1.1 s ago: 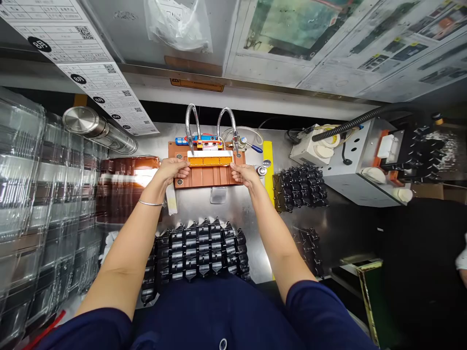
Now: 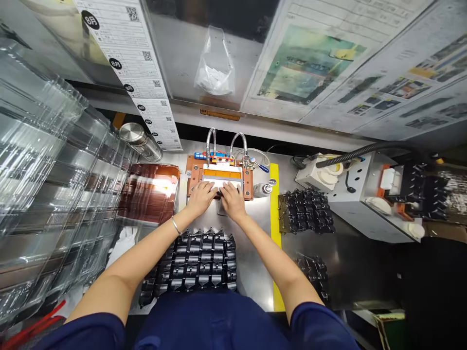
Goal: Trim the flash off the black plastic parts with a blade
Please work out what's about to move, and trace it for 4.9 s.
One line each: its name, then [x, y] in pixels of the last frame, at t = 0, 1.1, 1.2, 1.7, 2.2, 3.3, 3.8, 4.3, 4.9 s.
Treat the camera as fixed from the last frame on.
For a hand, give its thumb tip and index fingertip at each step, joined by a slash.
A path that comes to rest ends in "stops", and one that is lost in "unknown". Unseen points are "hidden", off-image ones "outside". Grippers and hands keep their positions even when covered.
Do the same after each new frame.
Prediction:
black ribbed plastic part: [218, 188] [216, 217] [214, 240] hidden hidden hidden hidden hidden hidden
left hand: [216, 191]/[220, 188] [199, 221]/[198, 208] [188, 247]/[200, 240] unknown
right hand: [224, 194]/[220, 187] [240, 217]/[236, 204] [230, 237]/[224, 227] [166, 241]/[163, 229] [152, 224]/[152, 210] unknown

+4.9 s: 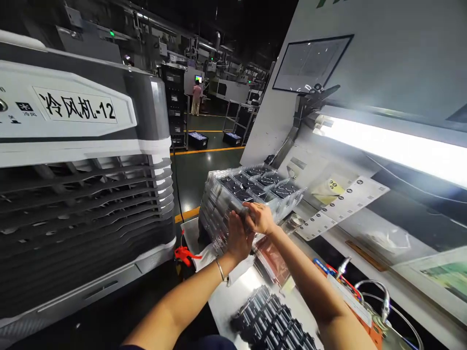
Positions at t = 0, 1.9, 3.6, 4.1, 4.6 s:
right hand: [246, 216]/[241, 207] outside unknown

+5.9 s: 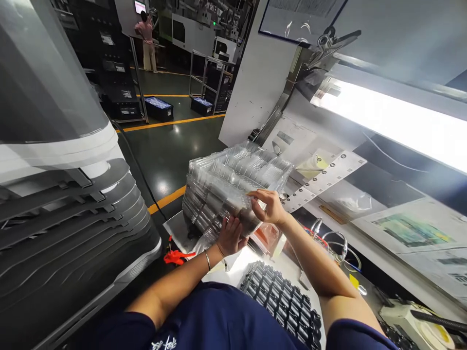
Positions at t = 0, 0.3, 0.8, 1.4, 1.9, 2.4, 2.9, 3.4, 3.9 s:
clear plastic tray: [239, 173] [240, 173] [223, 78] [234, 129] [238, 171] [255, 178] [269, 183] stops
amber film strip: hidden hidden hidden hidden hidden hidden [270, 232] [267, 237] [290, 241]
left hand: [244, 240]/[242, 227] [244, 240]/[243, 227] [243, 241]/[243, 227] [241, 241]/[242, 228] [241, 218]/[245, 202] [260, 242]/[267, 231] [263, 246]/[260, 249] [254, 231]/[256, 240] [290, 252]/[291, 253]
right hand: [251, 204]/[244, 200] [250, 198]/[254, 201] [266, 78]/[263, 102] [290, 106]/[269, 116] [248, 221]/[253, 214] [263, 242]/[268, 230] [269, 248]/[265, 247] [270, 247]/[266, 245] [291, 251]/[287, 248]

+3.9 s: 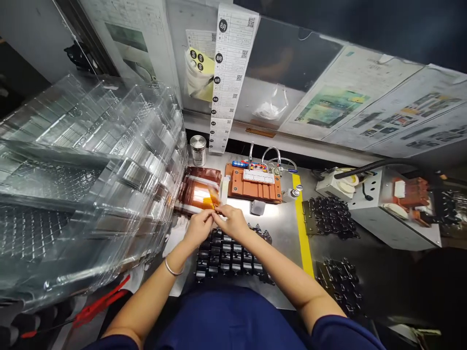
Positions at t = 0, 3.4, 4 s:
amber film strip: [212, 201] [262, 177] [261, 177]
black ribbed plastic part: hidden [276, 243] [272, 252]
left hand: [213, 215]/[216, 214] [251, 177]/[243, 178] [243, 185]/[238, 188]
right hand: [213, 214]/[210, 211] [273, 182]/[277, 186] [267, 259]/[268, 249]

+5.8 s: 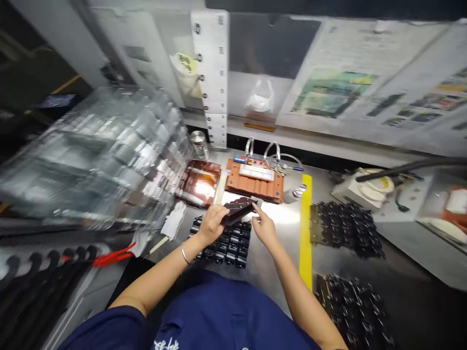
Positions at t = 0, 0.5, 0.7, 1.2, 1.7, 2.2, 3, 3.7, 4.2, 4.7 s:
black ribbed plastic part: [237, 210] [155, 222] outside [31, 179] stops
amber film strip: hidden hidden hidden hidden [190, 191] [182, 217] [272, 217] [286, 207] [267, 176] [259, 169]
left hand: [221, 219]/[230, 213] [103, 262]/[92, 253] outside [165, 202]/[167, 205] [184, 198]/[181, 203] [187, 223]/[189, 229] [183, 193]/[185, 196] [315, 177]/[313, 175] [255, 177]/[250, 182] [246, 172]/[241, 173]
right hand: [254, 219]/[249, 208] [183, 225]/[176, 211] [178, 199]/[177, 187] [194, 200]/[192, 197] [189, 205]/[187, 204] [188, 222]/[189, 230] [279, 228]/[275, 230] [284, 217]/[281, 219] [281, 186]/[281, 187] [273, 180]/[276, 182]

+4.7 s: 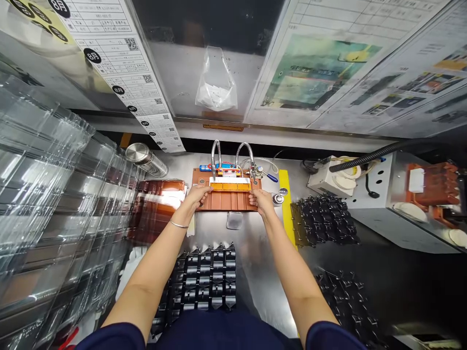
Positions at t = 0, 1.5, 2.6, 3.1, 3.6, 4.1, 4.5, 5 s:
black ribbed plastic part: [231, 277] [230, 207] [230, 198] [206, 289] hidden outside stops
amber film strip: hidden hidden hidden hidden hidden hidden [145, 234] [142, 261]
left hand: [215, 187]/[208, 190] [220, 219]/[221, 213] [217, 210]/[208, 198] [166, 325]/[185, 314] unknown
right hand: [248, 190]/[251, 192] [238, 222]/[232, 212] [247, 205]/[249, 188] outside/[180, 335] [149, 261]/[146, 243] [150, 254]/[149, 231] [148, 250]/[152, 249] [138, 303]/[139, 296]

